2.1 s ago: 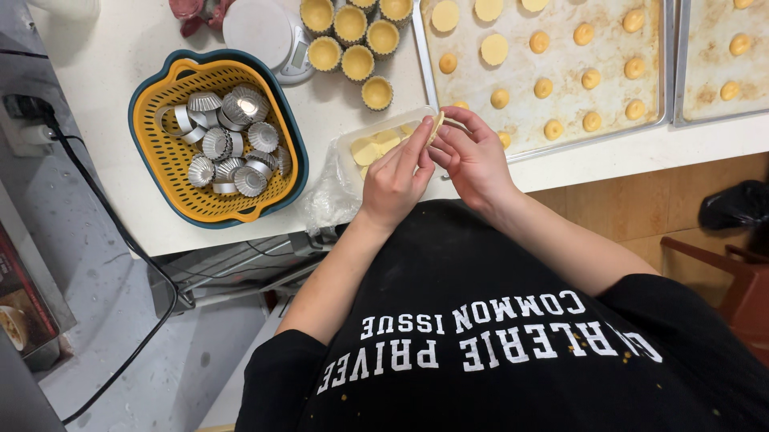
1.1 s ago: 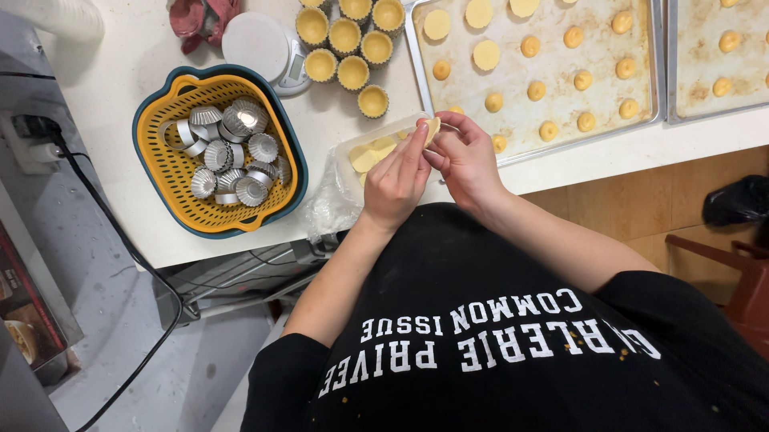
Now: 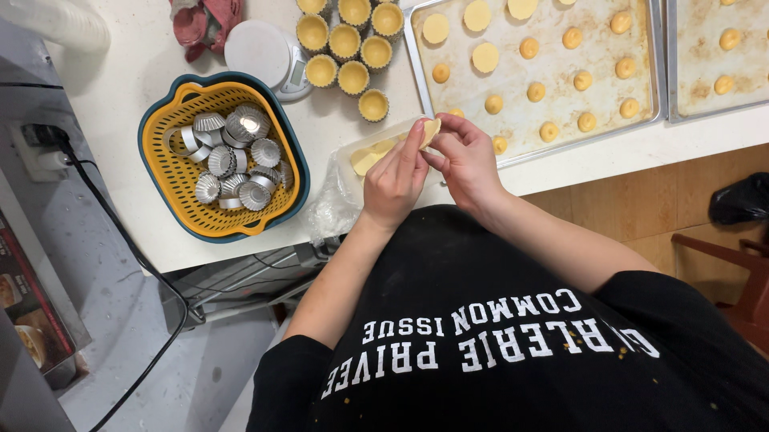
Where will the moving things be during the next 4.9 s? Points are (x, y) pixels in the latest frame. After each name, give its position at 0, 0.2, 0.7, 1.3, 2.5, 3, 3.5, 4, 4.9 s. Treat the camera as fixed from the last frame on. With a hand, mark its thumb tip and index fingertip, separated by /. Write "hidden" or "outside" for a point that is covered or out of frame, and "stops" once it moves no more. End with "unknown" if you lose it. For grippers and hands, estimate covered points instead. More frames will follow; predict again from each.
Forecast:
pale yellow dough disc: (431, 131) (431, 129) (434, 128) (432, 138) (400, 151) (401, 149) (401, 150) (406, 145) (408, 152)
left hand: (413, 148)/(416, 117) (414, 147)/(417, 117) (419, 149)/(417, 121) (415, 169)/(409, 141) (403, 167)/(396, 144) (407, 167)/(396, 139) (408, 167)/(397, 137) (401, 160)/(396, 144) (405, 170)/(399, 143)
right hand: (435, 134)/(436, 116) (436, 133)/(438, 115) (441, 132)/(442, 115) (448, 134)/(441, 117) (406, 161)/(402, 133) (404, 161)/(401, 135) (404, 161)/(400, 135) (416, 145)/(408, 129) (425, 149)/(404, 141)

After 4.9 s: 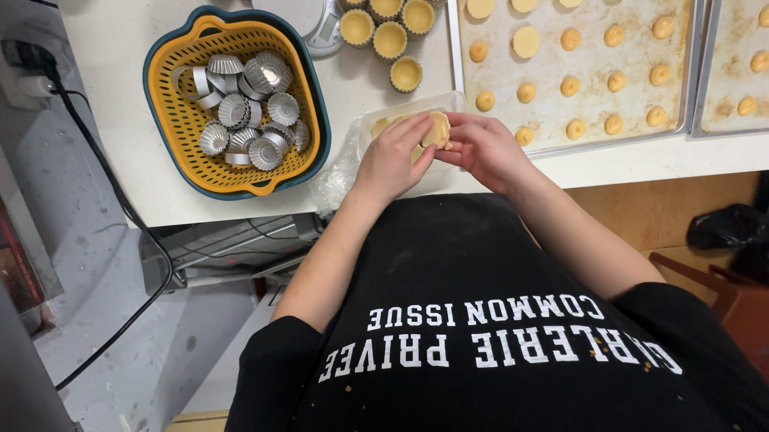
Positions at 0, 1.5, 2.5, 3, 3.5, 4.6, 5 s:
pale yellow dough disc: (437, 130) (432, 128) (562, 75) outside outside hidden hidden
pale yellow dough disc: hidden (419, 127) (454, 126) (437, 144) (422, 145) (397, 143) (464, 135)
left hand: (432, 149)/(430, 118) (421, 125)/(424, 122) (455, 132)/(452, 132) (437, 146)/(435, 147) (420, 147)/(418, 148) (407, 133)/(405, 115) (449, 118)/(447, 105)
right hand: (457, 129)/(434, 118) (443, 123)/(438, 117) (538, 88)/(563, 51) outside outside (448, 152)/(434, 130) (463, 136)/(468, 132)

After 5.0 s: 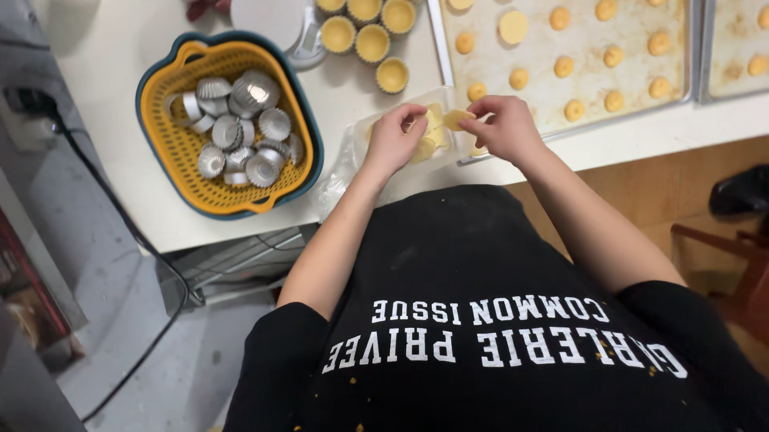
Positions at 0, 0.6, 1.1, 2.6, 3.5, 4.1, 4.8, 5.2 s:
pale yellow dough disc: (458, 120) (463, 130) (472, 57) (463, 41) stops
pale yellow dough disc: hidden hidden hidden hidden (474, 122) (520, 69) (554, 25) (559, 20)
left hand: (439, 105)/(436, 92) (470, 116)/(472, 116) (417, 118)/(417, 111) (370, 139)/(372, 131) (472, 112)/(475, 110) (469, 110)/(470, 99) (427, 117)/(428, 110) (335, 150)/(334, 139)
right hand: (457, 121)/(461, 117) (462, 148)/(469, 110) (460, 70)/(468, 23) (414, 141)/(417, 123) (471, 144)/(475, 106) (513, 90)/(523, 55) (540, 34)/(546, 13) (485, 87)/(489, 66)

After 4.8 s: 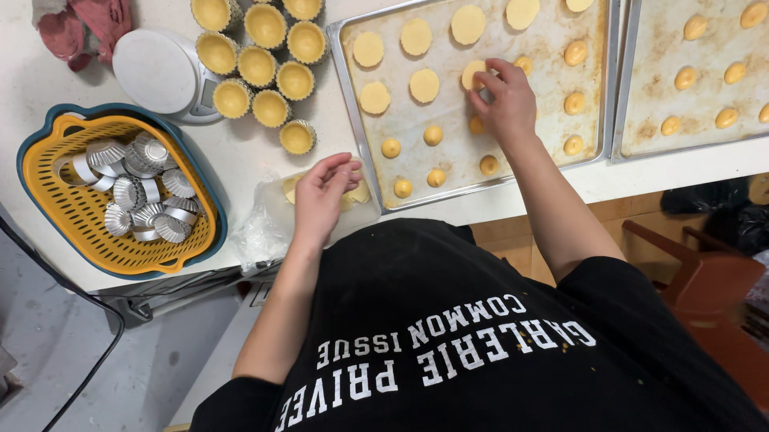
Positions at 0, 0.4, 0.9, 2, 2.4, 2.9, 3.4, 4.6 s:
pale yellow dough disc: hidden hidden hidden (320, 182) (311, 185) (355, 207) (535, 81) (519, 67)
pale yellow dough disc: hidden hidden hidden (317, 188) (305, 199) (343, 209) (385, 189) (479, 150)
pale yellow dough disc: hidden hidden hidden (317, 188) (306, 200) (338, 215) (382, 190) (459, 164)
pale yellow dough disc: hidden hidden hidden (316, 190) (305, 203) (336, 218) (382, 191) (458, 167)
pale yellow dough disc: hidden hidden hidden (316, 191) (306, 205) (335, 220) (380, 194) (457, 168)
left hand: (346, 166)/(350, 155) (252, 199)/(252, 185) (257, 217)/(259, 201) (299, 162)/(309, 146) (285, 170)/(313, 157) (331, 193)/(357, 176) (371, 168)/(391, 158) (453, 129)/(476, 127)
right hand: (462, 82)/(468, 62) (401, 141)/(404, 122) (307, 181)/(309, 161) (333, 198)/(326, 186) (337, 199)/(335, 180) (352, 234)/(351, 187) (505, 83)/(533, 60) (481, 172)/(475, 139)

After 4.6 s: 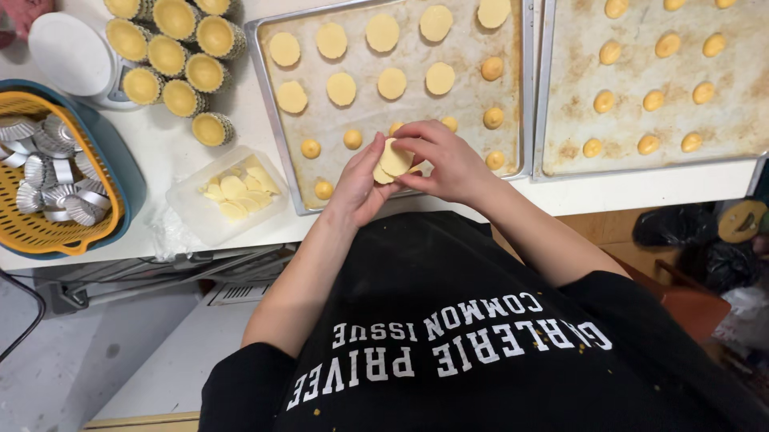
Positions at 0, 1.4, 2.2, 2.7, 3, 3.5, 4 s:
pale yellow dough disc: (396, 156) (490, 70) stops
pale yellow dough disc: (384, 170) (375, 168) (367, 181) (336, 144) (318, 147) (316, 144) (307, 151)
pale yellow dough disc: (383, 173) (374, 170) (366, 181) (292, 191) (265, 196) (269, 190) (347, 194)
pale yellow dough disc: (382, 174) (374, 172) (366, 182) (293, 192) (268, 198) (271, 191) (347, 196)
left hand: (375, 134)/(403, 135) (358, 151)/(385, 140) (357, 174)/(380, 163) (278, 192)/(292, 169) (249, 200)/(266, 174) (245, 193)/(271, 168) (329, 184)/(357, 174)
right hand: (399, 179)/(393, 145) (380, 193)/(366, 150) (371, 208)/(361, 168) (335, 161)/(332, 136) (321, 160)/(312, 141) (318, 161)/(309, 140) (349, 219)/(330, 174)

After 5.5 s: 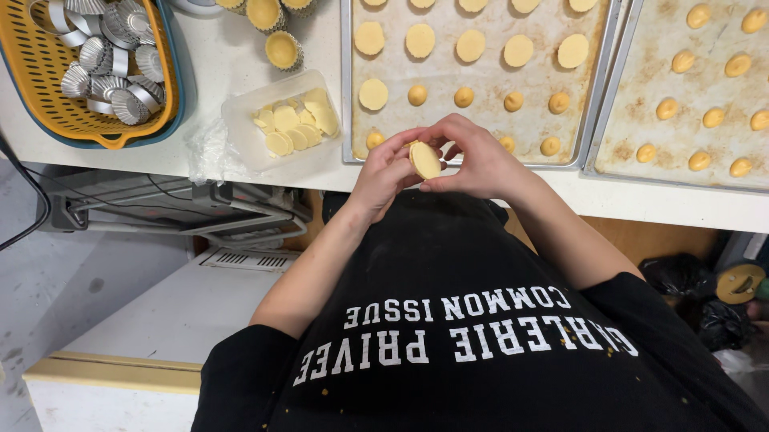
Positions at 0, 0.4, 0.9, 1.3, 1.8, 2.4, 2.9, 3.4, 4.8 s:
pale yellow dough disc: (425, 160) (443, 106) (416, 98) stops
pale yellow dough disc: (421, 161) (385, 148) (362, 154) (371, 151) (422, 141) (463, 99) stops
small stack of dough discs: hidden hidden hidden hidden hidden hidden hidden (301, 133) (413, 152)
left hand: (418, 159)/(429, 131) (373, 157)/(385, 127) (346, 162)/(357, 135) (355, 156)/(367, 131) (398, 127)/(413, 116) (355, 149)/(373, 136) (248, 133)/(253, 118) (238, 136)/(249, 119) (408, 151)/(425, 135)
right hand: (425, 190)/(422, 144) (427, 128)/(444, 83) (404, 115)/(408, 84) (403, 121)/(413, 85) (421, 160)/(422, 125) (451, 108)/(458, 89) (341, 139)/(343, 120) (296, 155)/(304, 129) (423, 170)/(431, 135)

